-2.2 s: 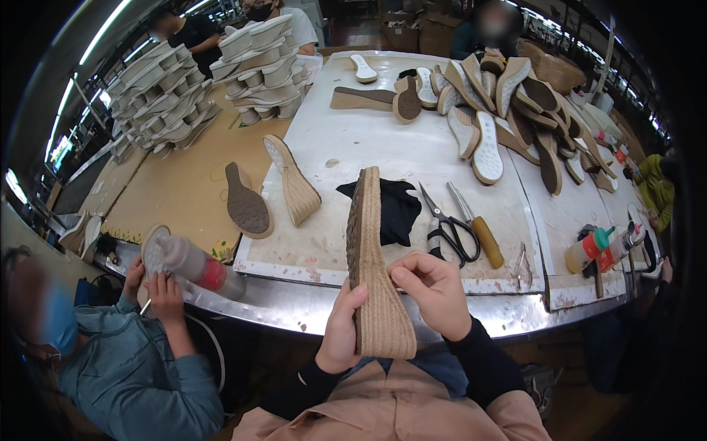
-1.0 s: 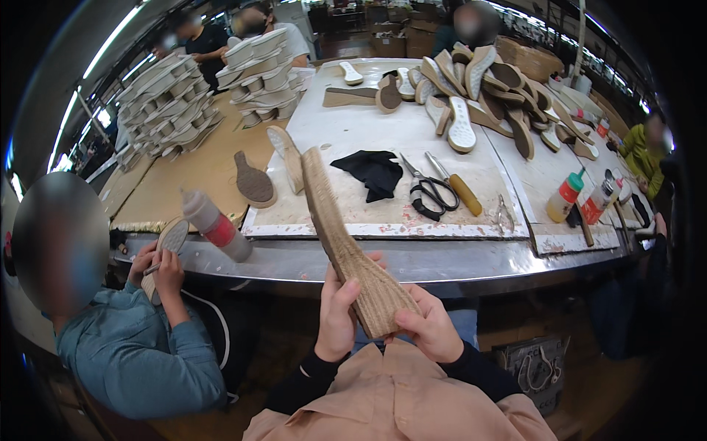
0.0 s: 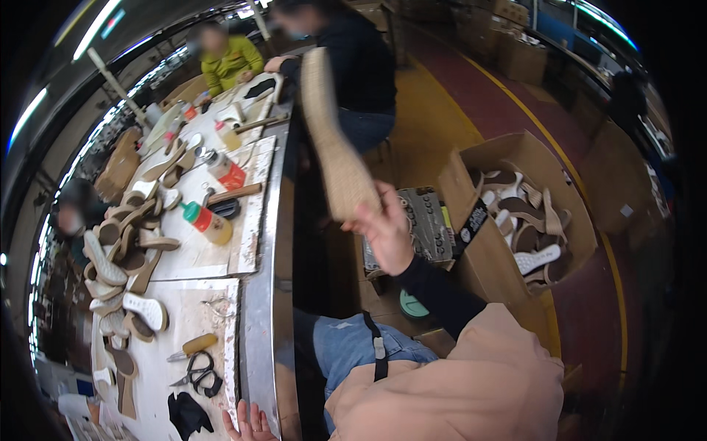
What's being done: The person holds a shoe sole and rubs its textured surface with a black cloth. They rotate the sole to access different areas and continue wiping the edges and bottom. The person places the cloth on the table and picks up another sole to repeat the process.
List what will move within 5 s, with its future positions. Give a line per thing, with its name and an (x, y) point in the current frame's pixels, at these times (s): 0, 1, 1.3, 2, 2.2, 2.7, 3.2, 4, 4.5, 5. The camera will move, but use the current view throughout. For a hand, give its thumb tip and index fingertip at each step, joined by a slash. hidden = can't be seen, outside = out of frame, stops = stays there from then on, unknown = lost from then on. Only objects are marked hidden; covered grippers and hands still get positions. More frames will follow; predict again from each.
left hand: (240, 425)/(224, 413) outside outside outside outside outside outside outside outside outside
right hand: (362, 206)/(365, 188) (322, 361)/(318, 356) (336, 384)/(333, 382) (262, 232)/(260, 188) (380, 102)/(414, 75) (276, 228)/(273, 173) (243, 336)/(225, 322) (242, 343)/(233, 338) (238, 347)/(236, 344) (242, 349)/(241, 347)

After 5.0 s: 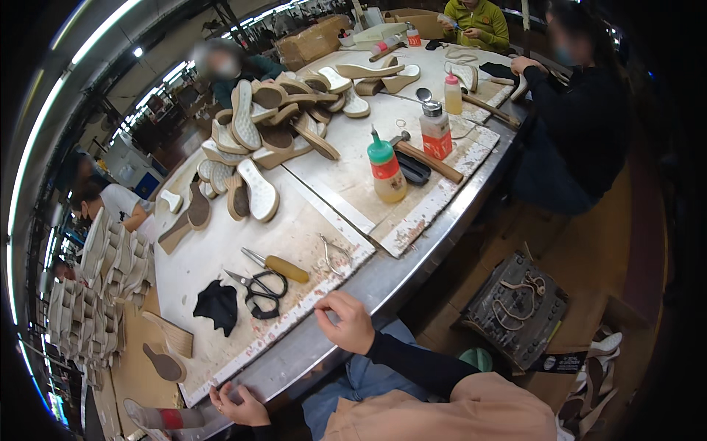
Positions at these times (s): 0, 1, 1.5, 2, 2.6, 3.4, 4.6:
black cloth: (218, 305) (218, 305) (218, 305) (210, 305) (214, 304) (238, 294) (254, 269)
black-handled scissors: (260, 290) (260, 290) (260, 290) (260, 290) (255, 290) (267, 260) (289, 250)
wooden-handled awl: (285, 268) (285, 268) (285, 268) (285, 268) (280, 265) (305, 236) (334, 233)
slim silver metal tool: (253, 257) (253, 257) (253, 257) (253, 257) (253, 257) (262, 233) (277, 228)
left hand: (239, 389)/(230, 388) (251, 383)/(243, 381) (247, 382)/(239, 382) (226, 319)/(219, 313) (239, 313)/(235, 310) (269, 317)/(257, 302) (276, 307)/(261, 283)
right hand: (321, 310)/(322, 308) (334, 296)/(334, 294) (359, 263)/(364, 232) (509, 146)/(564, 100) (279, 316)/(272, 281) (282, 286)/(288, 259) (351, 254)/(351, 223)

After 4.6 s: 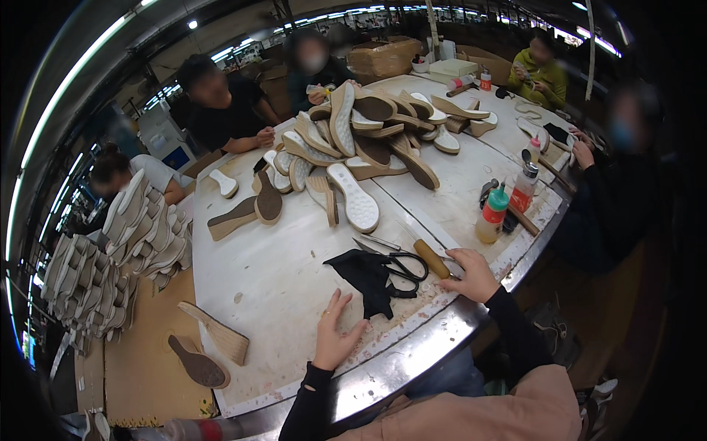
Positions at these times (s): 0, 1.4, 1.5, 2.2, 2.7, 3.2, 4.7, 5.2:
jute wedge sole: (323, 196) (323, 196) (323, 196) (320, 199) (293, 258) (296, 288) (274, 327) (271, 331)
wooden-handled awl: (431, 259) (429, 245) (427, 242) (440, 251) stops
left hand: (365, 323)/(352, 296) (361, 330)/(348, 307) (360, 329)/(348, 306) (363, 326)/(351, 304) (333, 311)/(300, 295) (300, 311)/(278, 298) (250, 333)/(277, 307) (246, 336)/(275, 310)
right hand: (444, 281)/(448, 253) (430, 243)/(429, 224) (428, 242)/(428, 224) (341, 234)/(338, 198) (314, 286)/(316, 266) (339, 292)/(338, 291) (338, 387)/(330, 355) (334, 387)/(326, 358)

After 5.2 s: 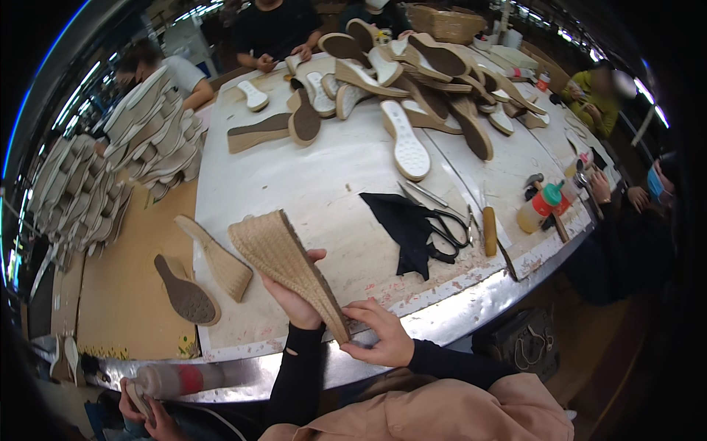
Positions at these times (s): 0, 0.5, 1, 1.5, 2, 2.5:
jute wedge sole: (289, 268) (276, 270) (261, 273) (249, 278) (246, 279) (247, 285)
wooden-handled awl: (488, 228) (488, 228) (504, 221) (364, 332) (363, 335) (363, 342)
left hand: (255, 269)/(295, 243) (238, 273)/(276, 245) (234, 278)/(275, 249) (228, 287)/(267, 256) (224, 291)/(259, 259) (225, 306)/(255, 267)
right hand: (346, 346)/(346, 312) (464, 227)/(468, 217) (504, 213)/(505, 197) (367, 342)/(348, 311) (370, 349)/(351, 320) (358, 352)/(343, 320)

